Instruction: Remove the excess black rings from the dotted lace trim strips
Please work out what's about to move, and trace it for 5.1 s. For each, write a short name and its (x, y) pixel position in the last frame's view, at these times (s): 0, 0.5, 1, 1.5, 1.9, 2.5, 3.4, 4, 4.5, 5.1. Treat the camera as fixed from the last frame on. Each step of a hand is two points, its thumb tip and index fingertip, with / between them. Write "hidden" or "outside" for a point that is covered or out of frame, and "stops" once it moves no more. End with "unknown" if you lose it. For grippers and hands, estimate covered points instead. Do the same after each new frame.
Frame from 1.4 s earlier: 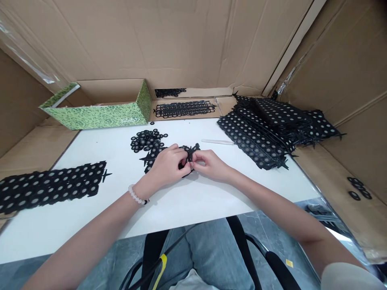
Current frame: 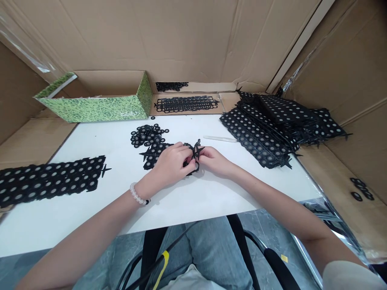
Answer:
black perforated ring strip: (178, 155) (177, 155) (178, 157) (185, 156) (183, 154) (184, 155) (181, 158) (187, 153) (183, 151) (181, 150)
left hand: (193, 161)/(188, 167) (193, 158)/(188, 167) (157, 128)/(158, 126) (193, 156)/(185, 162) (193, 160)/(188, 165) (188, 156)/(185, 163) (178, 146)/(171, 151) (190, 154)/(185, 163) (190, 156)/(184, 165) (190, 159)/(183, 166)
right hand: (197, 160)/(195, 163) (197, 161)/(195, 163) (207, 150)/(207, 152) (199, 153)/(199, 154) (195, 158)/(196, 155) (193, 154)/(192, 152) (197, 149)/(195, 152) (197, 160)/(196, 159) (197, 155)/(197, 159) (195, 158)/(199, 163)

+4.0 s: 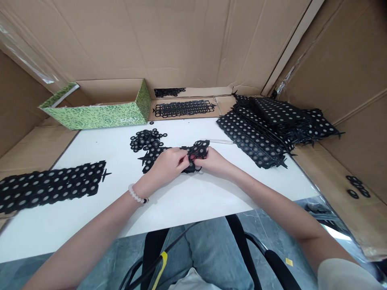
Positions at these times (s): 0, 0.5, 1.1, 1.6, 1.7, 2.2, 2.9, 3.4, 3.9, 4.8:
black perforated ring strip: (184, 156) (180, 154) (179, 154) (177, 159) (177, 159) (184, 156) (178, 154) (177, 155) (175, 155) (172, 155)
left hand: (187, 157)/(182, 165) (187, 159)/(181, 167) (187, 162)/(180, 168) (151, 135)/(153, 133) (151, 138)/(152, 132) (191, 158)/(178, 164) (188, 162)/(185, 171) (191, 156)/(183, 167) (190, 163)/(186, 173) (190, 159)/(186, 169)
right hand: (194, 162)/(193, 161) (193, 157)/(194, 162) (192, 161)/(196, 165) (193, 154)/(199, 157) (192, 155)/(198, 156) (192, 158)/(190, 152) (192, 165)/(194, 158) (201, 162)/(207, 158) (193, 165)/(195, 161) (192, 164)/(194, 162)

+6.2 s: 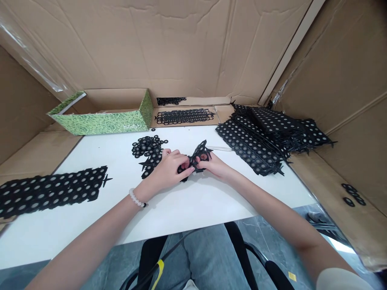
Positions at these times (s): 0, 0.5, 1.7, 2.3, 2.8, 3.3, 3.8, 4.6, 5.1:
left hand: (194, 168)/(185, 171) (188, 170)/(183, 175) (154, 141)/(156, 141) (191, 164)/(184, 171) (177, 156)/(171, 161) (156, 142)/(157, 136) (192, 162)/(185, 171) (188, 162)/(177, 166) (190, 165)/(181, 173)
right hand: (196, 167)/(200, 164) (190, 170)/(197, 167) (202, 164)/(199, 160) (196, 165)/(193, 165) (197, 164)/(196, 160) (199, 158)/(204, 157) (193, 166)/(201, 161) (194, 160)/(201, 160) (193, 166)/(201, 162)

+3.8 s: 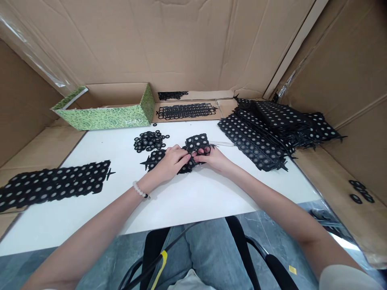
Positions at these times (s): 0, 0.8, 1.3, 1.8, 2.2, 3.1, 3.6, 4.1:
left hand: (192, 157)/(186, 166) (188, 156)/(178, 161) (190, 159)/(182, 168) (182, 155)/(178, 160) (156, 139)/(156, 146) (193, 157)/(185, 162) (183, 153)/(183, 159) (149, 138)/(148, 142)

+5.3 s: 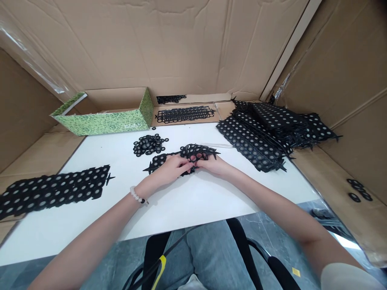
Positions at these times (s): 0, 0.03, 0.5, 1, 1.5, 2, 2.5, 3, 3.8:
black perforated ring strip: (184, 156) (184, 156) (184, 163) (184, 162) (185, 161) (187, 154) (186, 152) (183, 167) (185, 173)
left hand: (193, 164)/(189, 173) (193, 164)/(189, 174) (166, 148)/(162, 154) (158, 138)/(156, 145) (184, 155)/(182, 152) (190, 167)/(191, 181) (186, 157)/(195, 159) (189, 169)/(187, 171) (189, 175)/(188, 176)

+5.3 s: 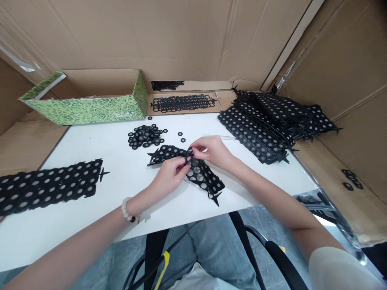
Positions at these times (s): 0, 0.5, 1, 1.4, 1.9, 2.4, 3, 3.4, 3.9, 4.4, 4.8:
small black ring: hidden hidden hidden hidden (202, 130) (188, 115) stops
left hand: (190, 166)/(190, 173) (189, 168)/(190, 165) (189, 161)/(187, 164) (187, 161)/(190, 166) (186, 158)/(189, 160) (187, 160)/(180, 169) (184, 162)/(184, 172) (187, 160)/(187, 169) (188, 161)/(186, 170) (186, 159)/(184, 171) (180, 150)/(177, 161)
right hand: (194, 151)/(189, 153) (206, 128)/(204, 128) (187, 158)/(184, 156) (190, 150)/(187, 153) (205, 130)/(201, 129) (185, 160)/(183, 156) (187, 160)/(182, 159) (187, 157)/(180, 157) (186, 158)/(181, 155) (184, 158)/(180, 155) (193, 137)/(196, 151)

